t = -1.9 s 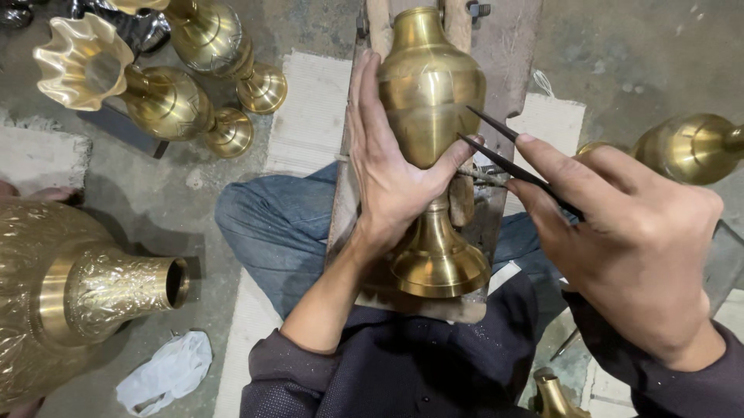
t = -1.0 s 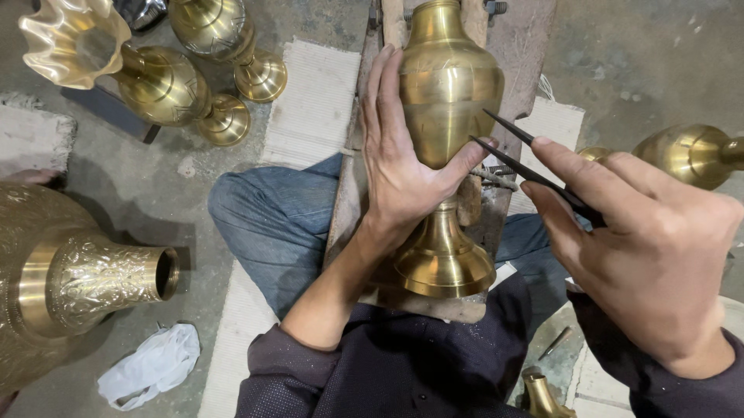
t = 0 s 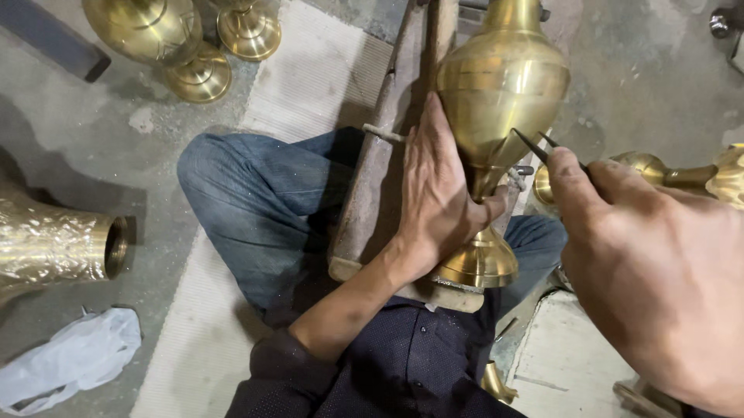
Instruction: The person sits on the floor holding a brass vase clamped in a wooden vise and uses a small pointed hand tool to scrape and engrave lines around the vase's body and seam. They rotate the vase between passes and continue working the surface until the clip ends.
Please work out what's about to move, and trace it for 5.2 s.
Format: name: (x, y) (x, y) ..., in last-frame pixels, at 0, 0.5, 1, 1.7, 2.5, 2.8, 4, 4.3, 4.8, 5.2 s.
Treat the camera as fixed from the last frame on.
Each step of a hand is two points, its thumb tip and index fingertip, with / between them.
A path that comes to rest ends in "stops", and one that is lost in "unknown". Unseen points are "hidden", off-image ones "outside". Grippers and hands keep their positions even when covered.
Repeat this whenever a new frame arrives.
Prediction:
plain brass vase: (494, 128) (495, 129) (485, 133) (467, 137) (462, 134) (435, 130) (464, 125) (477, 126) (489, 121) (491, 115)
black metal divider compass: (555, 159) (558, 167) (584, 173) (547, 152) (580, 216) (473, 282) hidden hidden hidden hidden
engraving tool with orange wooden handle: hidden hidden hidden hidden hidden hidden (591, 255) (609, 158) (601, 104) (600, 100)
left hand: (502, 193)/(427, 93) (504, 194)/(429, 90) (488, 194)/(419, 93) (474, 196)/(433, 85) (470, 189)/(403, 83) (452, 190)/(392, 93) (475, 182)/(399, 85) (487, 183)/(414, 82) (500, 190)/(421, 90) (494, 186)/(418, 85)
right hand: (596, 224)/(564, 150) (589, 217)/(563, 153) (567, 190)/(579, 147) (577, 183)/(545, 152) (581, 232)/(587, 218) (475, 296)/(484, 277) (595, 243)/(622, 228) (566, 171)/(592, 146) (532, 118)/(565, 80) (541, 115)/(591, 69)

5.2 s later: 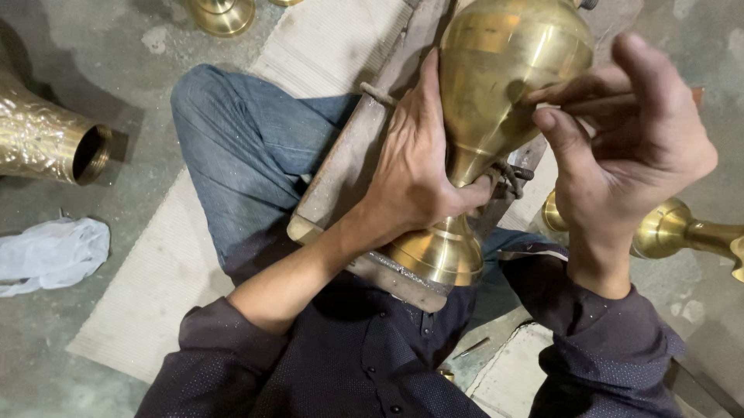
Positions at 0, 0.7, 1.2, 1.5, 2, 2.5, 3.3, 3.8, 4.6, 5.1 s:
plain brass vase: (498, 102) (486, 109) (481, 111) (475, 115) (463, 134) (457, 140) (454, 146) (451, 143) (464, 114) (467, 116)
engraving tool with orange wooden handle: (616, 100) (601, 104) (597, 99) (591, 97) hidden hidden hidden hidden (571, 145) (552, 158)
left hand: (485, 184)/(424, 49) (482, 181)/(425, 44) (480, 184)/(423, 51) (482, 182)/(420, 53) (473, 179)/(436, 87) (462, 178)/(434, 109) (460, 177)/(439, 117) (461, 175)/(436, 112) (462, 177)/(410, 58) (465, 195)/(404, 49)
right hand: (546, 107)/(612, 58) (533, 108)/(537, 107) (527, 120)/(529, 120) (522, 130)/(524, 131) (516, 145)/(515, 147) (512, 152)/(511, 151) (510, 158)/(508, 157) (511, 157)/(509, 157) (560, 146)/(581, 144) (522, 146)/(542, 154)

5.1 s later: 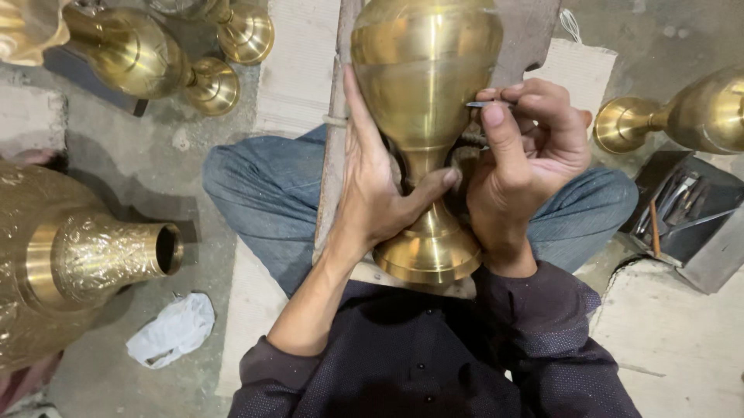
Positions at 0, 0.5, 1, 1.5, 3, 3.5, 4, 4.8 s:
engraving tool with orange wooden handle: (529, 110) (526, 115) (526, 123) (529, 123) (529, 133) (527, 141) (518, 150) (555, 133)
left hand: (459, 178)/(337, 75) (403, 293)/(343, 106) (393, 306)/(354, 132) (401, 299)/(362, 135) (411, 292)/(370, 128) (413, 294)/(373, 125) (415, 295)/(374, 126) (426, 218)/(351, 94)
right hand: (492, 110)/(516, 110) (483, 111)/(506, 114) (483, 116)/(502, 129) (487, 116)/(504, 136) (491, 126)/(509, 147) (476, 133)/(496, 154) (460, 138)/(480, 158) (516, 133)/(538, 150)

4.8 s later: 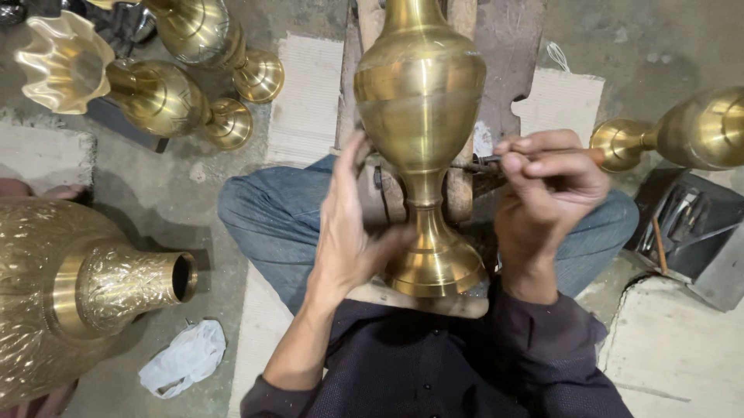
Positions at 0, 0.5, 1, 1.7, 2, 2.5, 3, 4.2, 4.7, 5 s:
plain brass vase: (422, 134) (415, 140) (428, 137) (436, 136) (437, 135) (438, 136) (439, 136) (438, 136) stops
engraving tool with orange wooden handle: (544, 157) (584, 207) (574, 198) (547, 39) (499, 7) (501, 4) (517, 28) (581, 73) (557, 140) (561, 171)
left hand: (428, 239)/(355, 128) (439, 180)/(340, 96) (440, 186)/(354, 104) (450, 188)/(370, 104) (450, 189)/(369, 105) (449, 190)/(368, 106) (450, 189)/(370, 107) (445, 189)/(368, 107) (443, 187)/(364, 104) (448, 183)/(362, 101)
right hand: (508, 158)/(529, 173) (554, 207)/(569, 216) (549, 203)/(564, 206) (501, 62)/(508, 57) (464, 45)/(458, 33) (457, 45)/(455, 30) (464, 53)/(469, 54) (534, 83)/(550, 87) (524, 153)/(544, 150) (539, 179)/(556, 175)

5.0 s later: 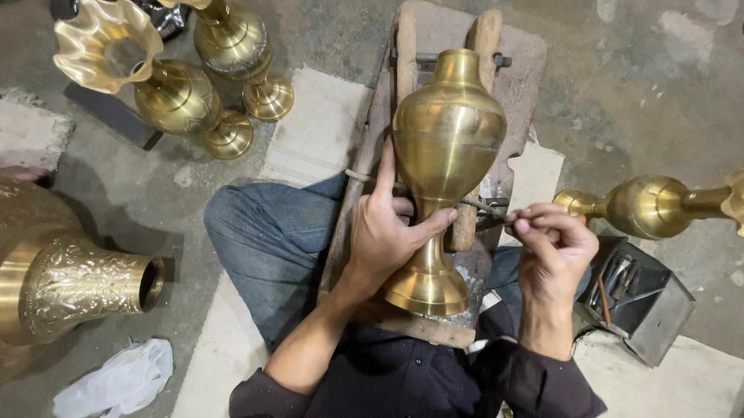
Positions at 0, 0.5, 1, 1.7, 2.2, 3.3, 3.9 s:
engraving tool with orange wooden handle: (542, 219) (572, 256) (543, 262) (539, 261) (539, 260) (599, 221) (583, 192)
left hand: (453, 215)/(385, 133) (452, 225)/(383, 132) (455, 233)/(401, 139) (448, 229)/(389, 135) (440, 225)/(373, 142) (448, 219)/(386, 136) (452, 312)/(412, 177)
right hand: (523, 225)/(538, 223) (545, 235)/(558, 231) (522, 239)/(528, 236) (523, 242)/(525, 238) (521, 244)/(523, 240) (575, 215)/(589, 213) (549, 193)/(575, 198)

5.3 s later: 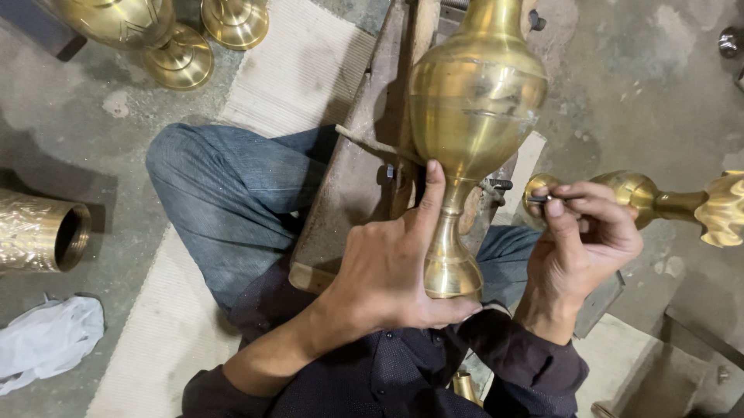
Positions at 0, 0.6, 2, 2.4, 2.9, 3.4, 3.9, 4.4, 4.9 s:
plain brass vase: (468, 142) (473, 133) (451, 152) (455, 155) (456, 157) (455, 158) (451, 156) (447, 143) (439, 141)
engraving tool with orange wooden handle: (581, 204) (572, 137) (540, 131) hidden hidden hidden hidden (562, 152) (528, 167)
left hand: (472, 306)/(423, 161) (475, 299)/(426, 158) (466, 296)/(422, 157) (460, 297)/(420, 153) (463, 299)/(420, 153) (462, 299)/(420, 153) (459, 296)/(415, 152) (438, 294)/(407, 154) (410, 298)/(390, 153)
right hand: (552, 200)/(570, 205) (510, 129)/(526, 137) (498, 146)/(503, 158) (496, 149)/(499, 160) (498, 149)/(498, 160) (500, 158)/(502, 164) (495, 173)/(499, 169) (521, 154)/(527, 160) (498, 159)/(517, 170)

